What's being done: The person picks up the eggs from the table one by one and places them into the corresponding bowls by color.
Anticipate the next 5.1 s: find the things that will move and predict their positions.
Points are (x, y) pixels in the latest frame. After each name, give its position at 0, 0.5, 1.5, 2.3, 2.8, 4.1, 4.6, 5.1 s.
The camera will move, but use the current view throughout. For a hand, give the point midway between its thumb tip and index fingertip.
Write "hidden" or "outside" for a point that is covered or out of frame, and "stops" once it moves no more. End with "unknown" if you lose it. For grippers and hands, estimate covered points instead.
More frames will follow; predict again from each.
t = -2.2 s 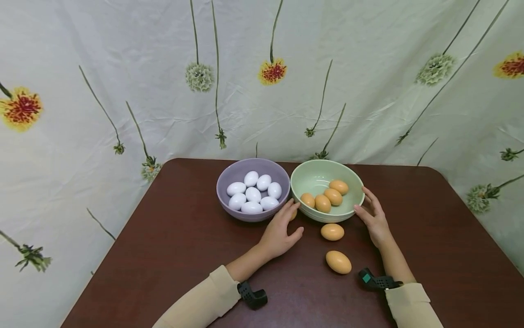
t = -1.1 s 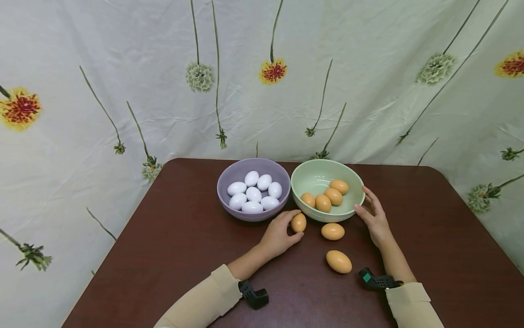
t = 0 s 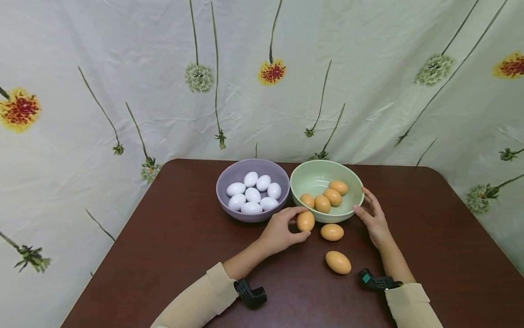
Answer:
brown egg: (305, 221) (313, 214) (317, 191) (317, 183) (315, 186) stops
left hand: (298, 221) (306, 214) (310, 190) (309, 182) (306, 185) (307, 190) (309, 179) (309, 183)

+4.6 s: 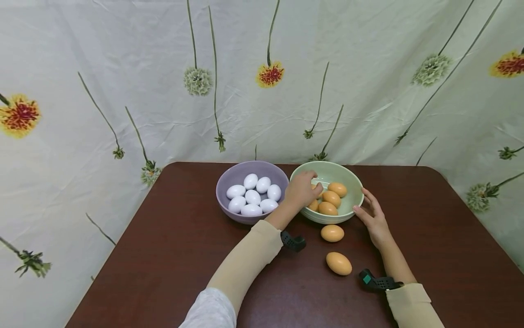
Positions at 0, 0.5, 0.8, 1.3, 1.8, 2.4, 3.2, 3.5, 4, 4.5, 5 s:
brown egg: (339, 264) (339, 264) (339, 264) (339, 264) (339, 264) (339, 264) (337, 258) (337, 258) (336, 257) (335, 239) (332, 217)
left hand: (308, 180) (309, 184) (310, 191) (317, 206) (325, 228) (333, 250) (330, 258) (329, 258) (328, 257) (327, 239) (324, 219)

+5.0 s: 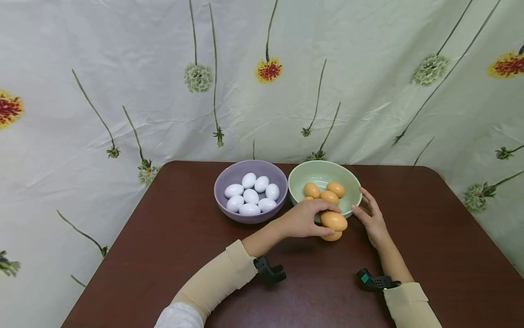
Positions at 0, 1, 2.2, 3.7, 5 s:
brown egg: (333, 220) (317, 193) (315, 192) (317, 183) (315, 185)
left hand: (326, 223) (311, 194) (307, 192) (309, 190) (320, 208)

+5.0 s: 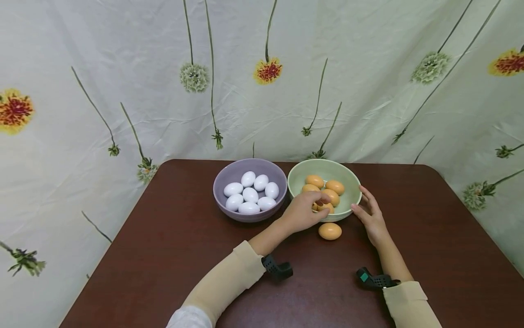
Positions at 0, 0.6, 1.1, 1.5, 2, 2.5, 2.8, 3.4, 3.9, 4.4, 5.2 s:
brown egg: (330, 231) (330, 231) (330, 232) (332, 234) (335, 242) (335, 245) (334, 247) (336, 238) (335, 219) (328, 202) (325, 195)
left hand: (319, 206) (325, 220) (325, 232) (327, 236) (329, 242) (328, 246) (328, 247) (331, 239) (329, 220) (322, 204) (317, 195)

